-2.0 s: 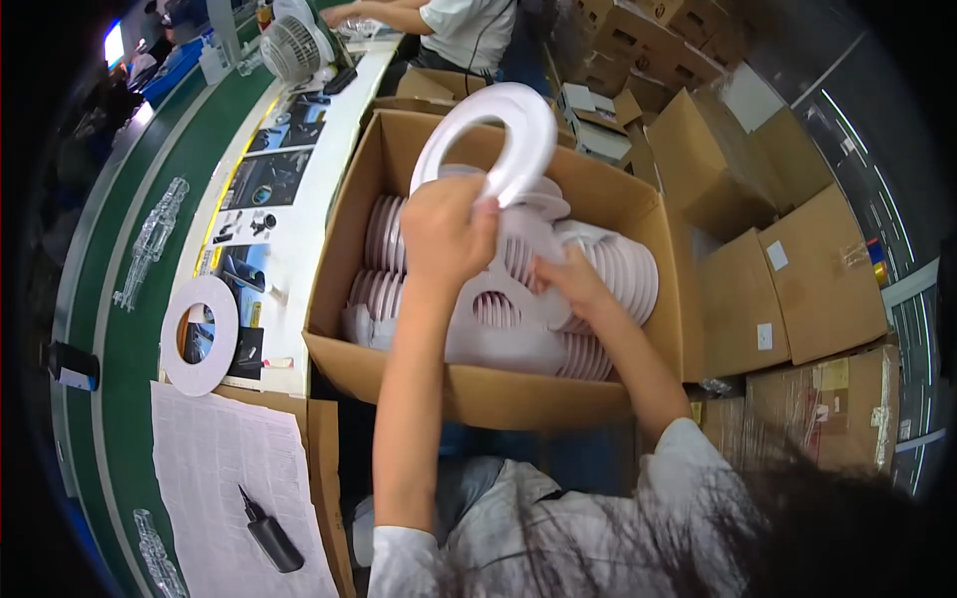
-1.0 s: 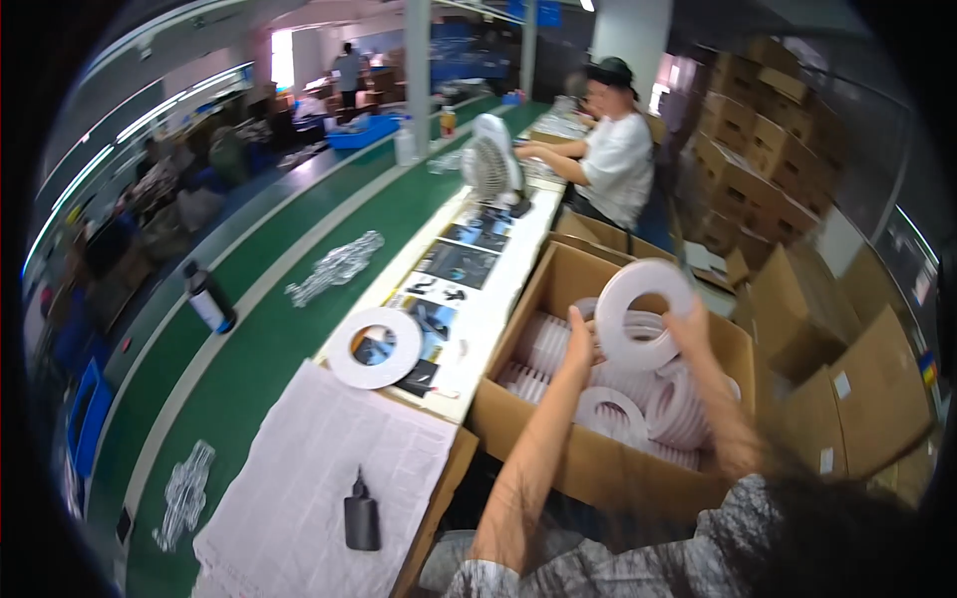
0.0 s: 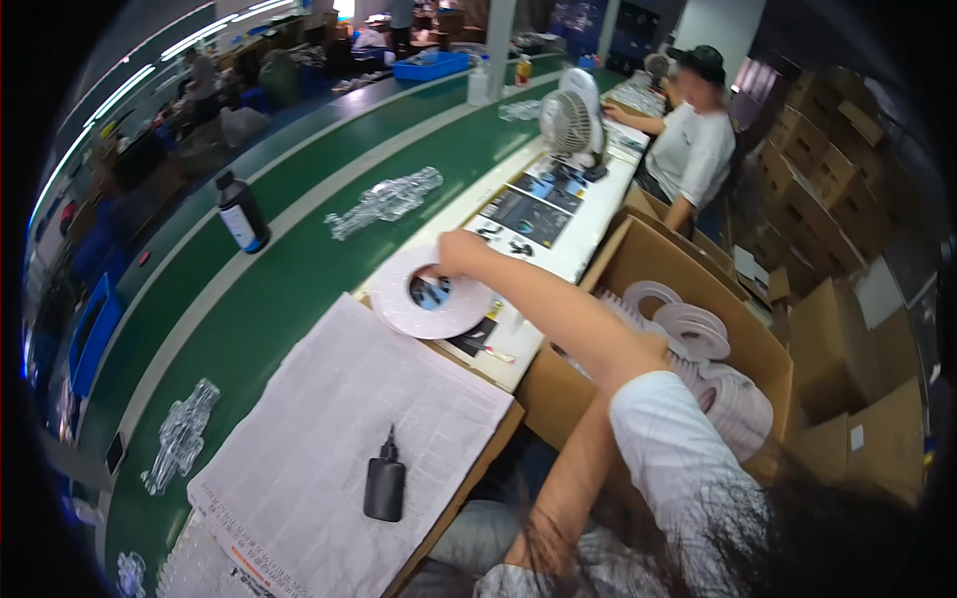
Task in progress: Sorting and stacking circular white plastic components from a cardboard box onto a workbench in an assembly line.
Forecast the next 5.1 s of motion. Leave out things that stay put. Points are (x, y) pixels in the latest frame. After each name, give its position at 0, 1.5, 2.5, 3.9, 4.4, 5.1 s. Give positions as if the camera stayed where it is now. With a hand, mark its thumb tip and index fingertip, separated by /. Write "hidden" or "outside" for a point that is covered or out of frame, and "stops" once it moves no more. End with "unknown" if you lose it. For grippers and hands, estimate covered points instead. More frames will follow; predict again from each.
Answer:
white plastic ring: (692, 329) (698, 329) (706, 373) (767, 360) (759, 364) (757, 363)
clear plastic scrap: hidden hidden hidden (646, 388) (637, 232) hidden
left hand: (660, 353)/(653, 353) (617, 386)/(614, 383) (703, 327)/(695, 331) (653, 373)/(631, 375) (643, 248)/(627, 234) (655, 317)/(639, 312)
right hand: (432, 280)/(453, 262) (689, 332)/(689, 322) (737, 381)/(747, 368) (757, 382)/(758, 369) (760, 387)/(761, 375) (756, 381)/(753, 369)

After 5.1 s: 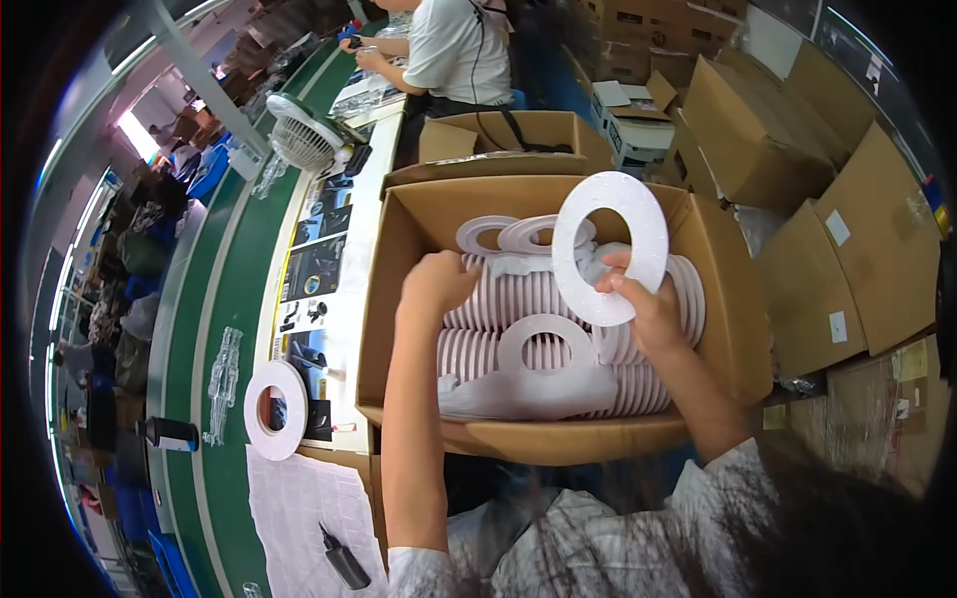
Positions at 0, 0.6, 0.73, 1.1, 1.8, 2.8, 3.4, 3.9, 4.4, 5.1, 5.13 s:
white plastic ring: (610, 248) (595, 263) (602, 257) (600, 251) (643, 160) (522, 253) (558, 284) (568, 270) (525, 248) (549, 261) (547, 263)
white plastic ring: (544, 351) (540, 341) (519, 309) (476, 282) (480, 266) (477, 280) (439, 236) (464, 243) (423, 281) (481, 307) (478, 310)
left hand: (467, 275)/(453, 279) (514, 328)/(498, 311) (505, 299)/(491, 286) (479, 286)/(471, 285) (495, 283)/(485, 278) (496, 288)/(479, 286) (486, 277)/(472, 262) (500, 283)/(495, 277) (432, 258)/(443, 263) (479, 274)/(488, 274) (477, 275)/(486, 275)
right hand: (615, 280)/(607, 262) (600, 292)/(588, 276) (605, 286)/(592, 270) (585, 300)/(578, 274) (614, 220)/(614, 212) (559, 262)/(560, 260) (569, 289)/(570, 282) (565, 282)/(569, 275) (563, 266)/(552, 248) (548, 268)/(571, 230) (549, 267)/(570, 230)

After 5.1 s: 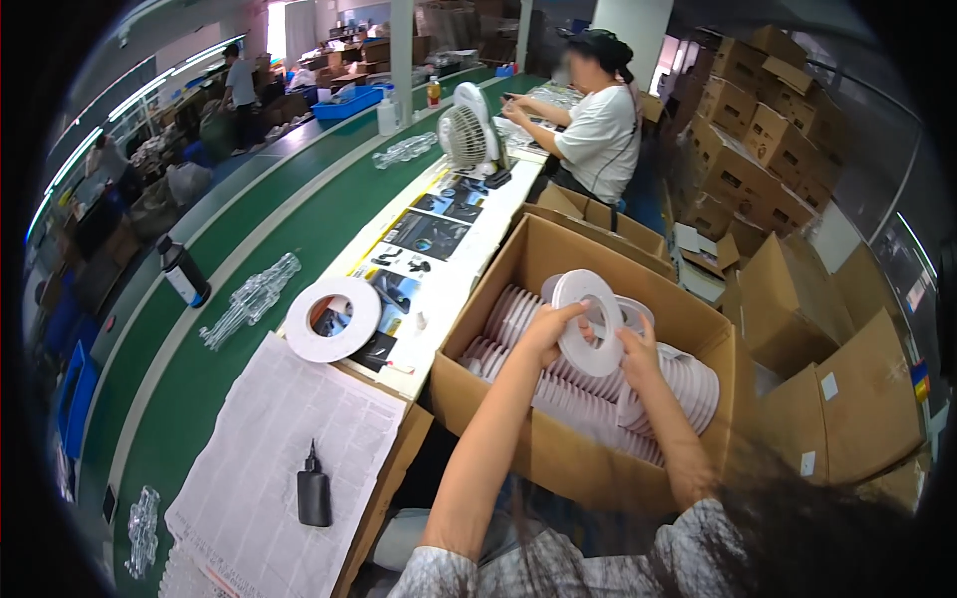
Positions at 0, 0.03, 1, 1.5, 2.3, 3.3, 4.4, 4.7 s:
white plastic ring: (616, 329) (614, 329) (491, 280) (312, 309) (323, 317) (321, 320) hidden hidden
white plastic ring: (586, 321) (584, 322) (493, 274) (308, 303) (364, 283) (329, 311) stops
left hand: (586, 302)/(587, 308) (585, 302)/(587, 307) (445, 291)/(458, 278) (281, 308)/(289, 306) (373, 326)/(362, 289) (369, 333)/(348, 288) (478, 282)/(467, 287) (550, 300)/(541, 303)
right hand: (618, 331)/(639, 315) (620, 330)/(638, 315) (667, 322)/(632, 298) (605, 359)/(586, 350) (606, 353)/(594, 347) (596, 373)/(587, 367) (646, 347)/(649, 326) (631, 339)/(633, 320)

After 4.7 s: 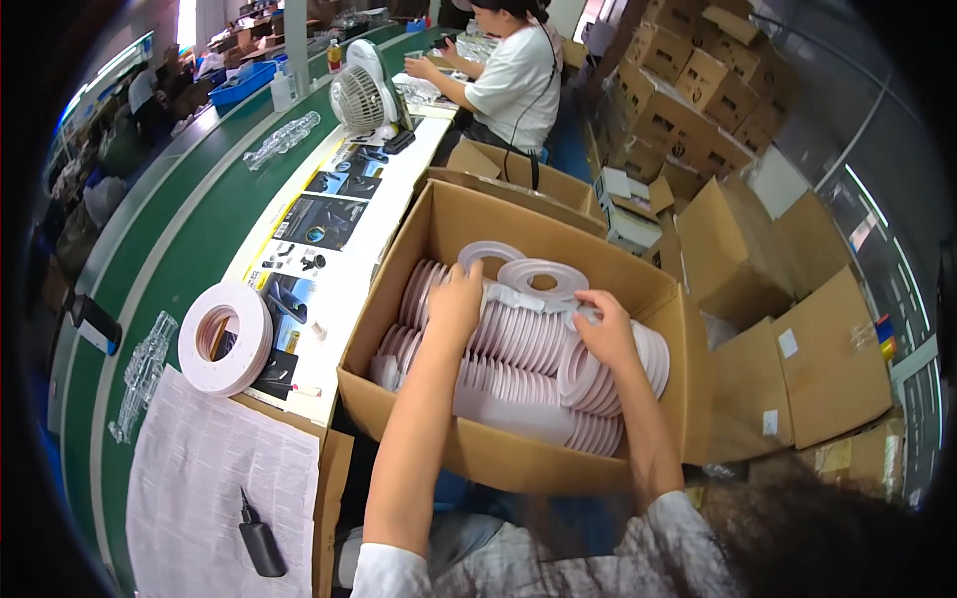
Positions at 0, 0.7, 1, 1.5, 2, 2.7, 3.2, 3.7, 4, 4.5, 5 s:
white plastic ring: (540, 283) (560, 280) (562, 276) (540, 346) (536, 327) (522, 276) (472, 281) (486, 303) (510, 275) (494, 265) (506, 285)
white plastic ring: (546, 280) (567, 276) (567, 270) (550, 321) (553, 307) (575, 293) (583, 311) (584, 287) (581, 288) (574, 289) (557, 267)
left hand: (492, 279)/(482, 282) (462, 299)/(464, 299) (472, 301)/(473, 297) (519, 306)/(519, 263) (521, 306)/(508, 265) (492, 263)/(489, 257) (473, 265)/(466, 261) (492, 296)/(480, 302) (503, 274)/(500, 283) (494, 269)/(491, 272) (499, 291)/(488, 290)
right hand: (587, 317)/(589, 295) (577, 249)/(565, 256) (579, 242)/(568, 258) (593, 319)/(560, 315) (590, 328)/(560, 313) (618, 291)/(587, 280) (594, 295)/(583, 293) (584, 304)/(583, 299) (586, 303)/(582, 300) (579, 304)/(574, 303) (582, 276)/(584, 279)

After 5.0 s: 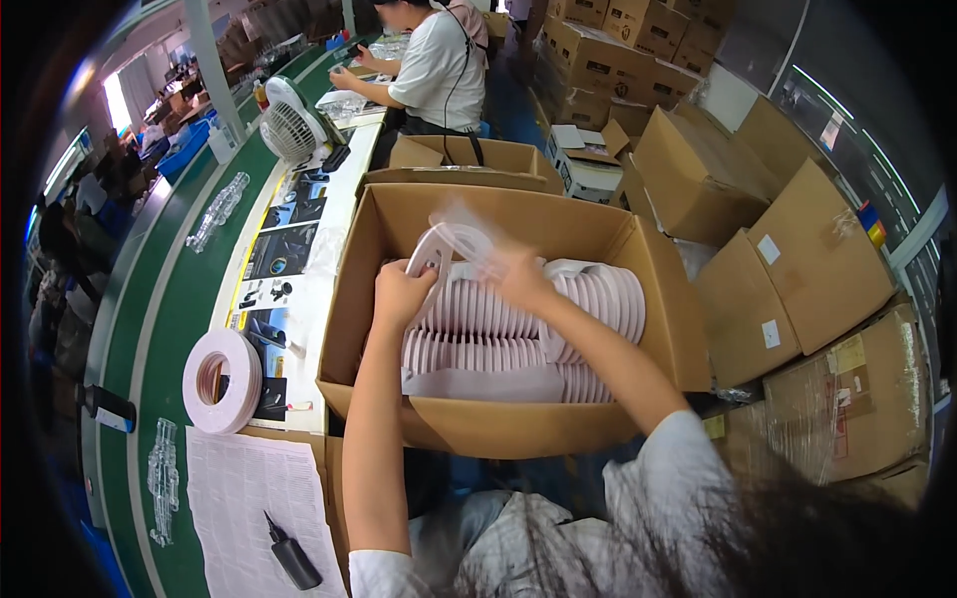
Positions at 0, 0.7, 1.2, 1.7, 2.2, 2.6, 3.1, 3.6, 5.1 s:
white plastic ring: (428, 272) (437, 281) (395, 220) (414, 232) (397, 271) (433, 277) (453, 295) (322, 287) hidden
white plastic ring: (468, 239) (528, 197) (507, 292) (485, 289) (467, 280) (455, 277) (458, 291) (322, 281) (210, 380)
left hand: (425, 279)/(417, 282) (442, 283)/(425, 290) (430, 273)/(422, 266) (432, 286)/(424, 284) (400, 261)/(403, 280) (383, 254)/(414, 268) (429, 291)/(394, 264) (274, 296)/(241, 264) (567, 320)/(533, 304)
right hand: (496, 239)/(501, 242) (518, 242)/(521, 245) (501, 296)/(505, 293) (482, 311)/(489, 308) (491, 280)/(485, 267) (486, 285)/(487, 258) (474, 293)/(476, 275) (479, 304)/(487, 257) (593, 266)/(592, 261)

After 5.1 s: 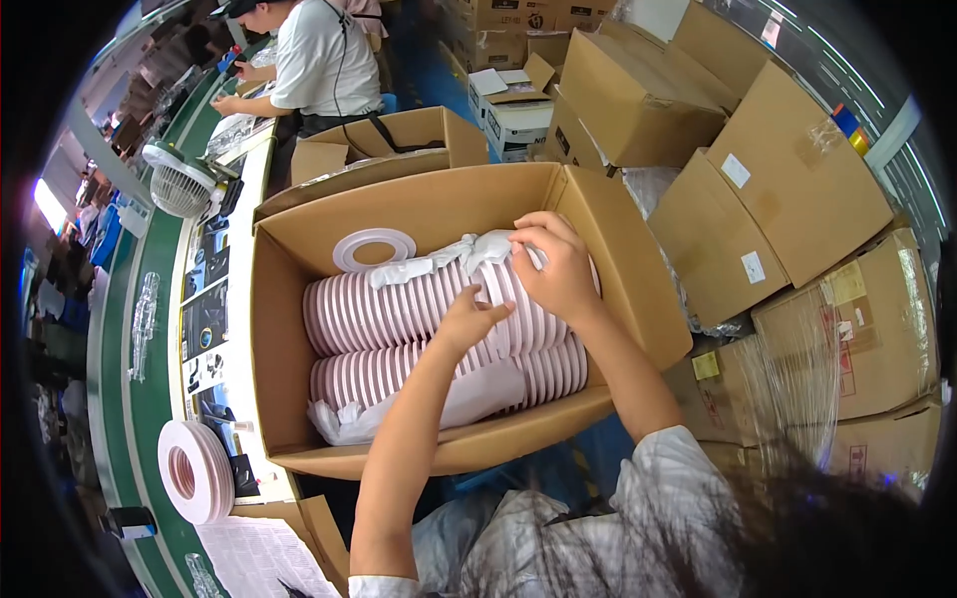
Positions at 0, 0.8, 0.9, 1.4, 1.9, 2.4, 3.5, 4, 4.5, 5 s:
white plastic ring: (490, 306) (382, 330) (382, 330) (354, 305) (345, 300) (331, 311) (297, 294) (325, 309) (346, 285) (339, 304)
white plastic ring: (502, 303) (391, 323) (391, 323) (413, 305) (429, 303) (424, 269) (432, 272) (427, 275) (485, 140) (414, 211)
left hand: (512, 304)/(473, 288) (382, 317)/(351, 292) (381, 318)/(350, 294) (342, 317)/(323, 294) (340, 330)/(325, 289) (297, 321)/(305, 298) (313, 317)/(313, 313) (310, 317)/(325, 319) (359, 308)/(352, 315) (357, 323)/(348, 324)
right hand: (520, 247)/(518, 240) (396, 349)/(385, 306) (398, 349)/(387, 305) (419, 289)/(415, 262) (435, 278)/(429, 257) (458, 259)/(438, 227) (438, 293)/(434, 274) (436, 297)/(431, 280) (466, 185)/(474, 179) (429, 241)/(430, 237)

